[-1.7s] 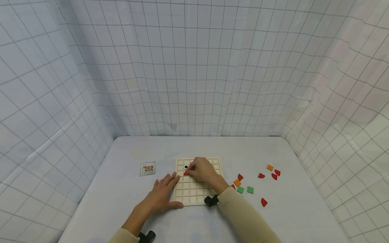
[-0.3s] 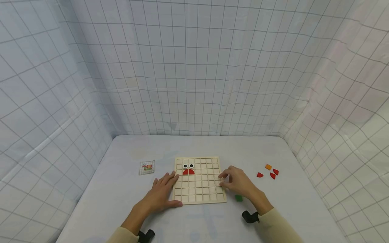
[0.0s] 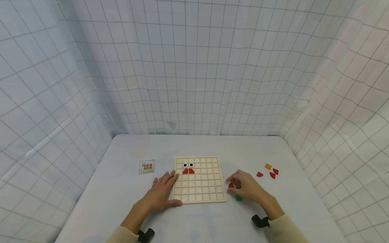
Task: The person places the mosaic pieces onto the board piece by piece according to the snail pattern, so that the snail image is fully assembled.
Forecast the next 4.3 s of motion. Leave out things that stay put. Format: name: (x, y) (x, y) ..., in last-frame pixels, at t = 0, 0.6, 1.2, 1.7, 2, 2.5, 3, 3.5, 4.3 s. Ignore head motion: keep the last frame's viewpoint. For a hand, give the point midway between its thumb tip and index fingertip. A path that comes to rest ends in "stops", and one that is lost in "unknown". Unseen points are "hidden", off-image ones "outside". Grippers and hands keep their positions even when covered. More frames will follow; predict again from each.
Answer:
green square tile: (239, 197) (239, 197) (239, 197) (238, 197) (238, 197) (231, 192) (219, 186) (208, 181) (195, 178)
right hand: (221, 186) (231, 197) (231, 198) (232, 198) (232, 198) (224, 193) (213, 186) (201, 181) (188, 177)

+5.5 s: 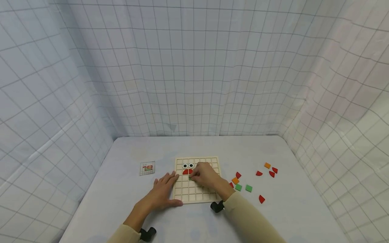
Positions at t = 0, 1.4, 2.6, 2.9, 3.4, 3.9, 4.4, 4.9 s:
right hand: (185, 178) (202, 177) (231, 174) (231, 174) (229, 178) (231, 179) (229, 178) (226, 177)

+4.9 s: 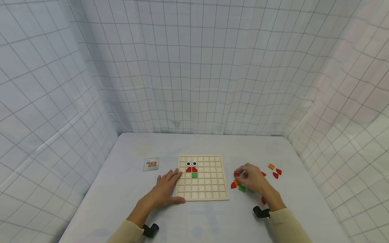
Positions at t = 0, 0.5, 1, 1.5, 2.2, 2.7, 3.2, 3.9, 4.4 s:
red quarter-circle tile: (236, 174) (226, 175) (209, 178) (197, 180) stops
right hand: (229, 176) (219, 176) (203, 180) (190, 183) (188, 185) (188, 183) (188, 183) (212, 180) (232, 185)

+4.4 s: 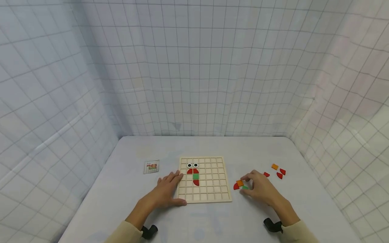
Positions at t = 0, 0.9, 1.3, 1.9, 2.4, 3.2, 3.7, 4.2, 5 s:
green square tile: (245, 188) (245, 188) (244, 186) (227, 182) (206, 183) (204, 183) stops
right hand: (234, 187) (238, 190) (237, 188) (220, 185) (200, 183) (199, 183) (198, 183) (200, 182) (223, 185)

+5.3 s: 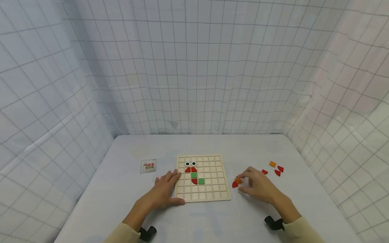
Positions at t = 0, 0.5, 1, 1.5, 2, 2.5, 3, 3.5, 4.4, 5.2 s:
green square tile: (254, 187) (254, 187) (254, 188) (253, 188) (250, 186) (242, 183) (229, 181) (217, 181) (208, 181) (208, 181)
right hand: (232, 185) (243, 188) (246, 190) (245, 190) (243, 187) (235, 184) (223, 183) (211, 182) (202, 181) (202, 181)

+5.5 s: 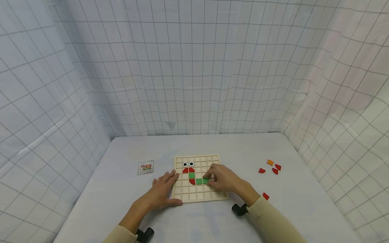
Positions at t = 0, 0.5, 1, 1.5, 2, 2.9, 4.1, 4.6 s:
red quarter-circle tile: (232, 184) (232, 184) (232, 184) (232, 184) (232, 184) (232, 183) (218, 177) (213, 180)
right hand: (200, 181) (205, 180) (214, 183) (223, 184) (225, 184) (225, 184) (211, 179) (207, 179)

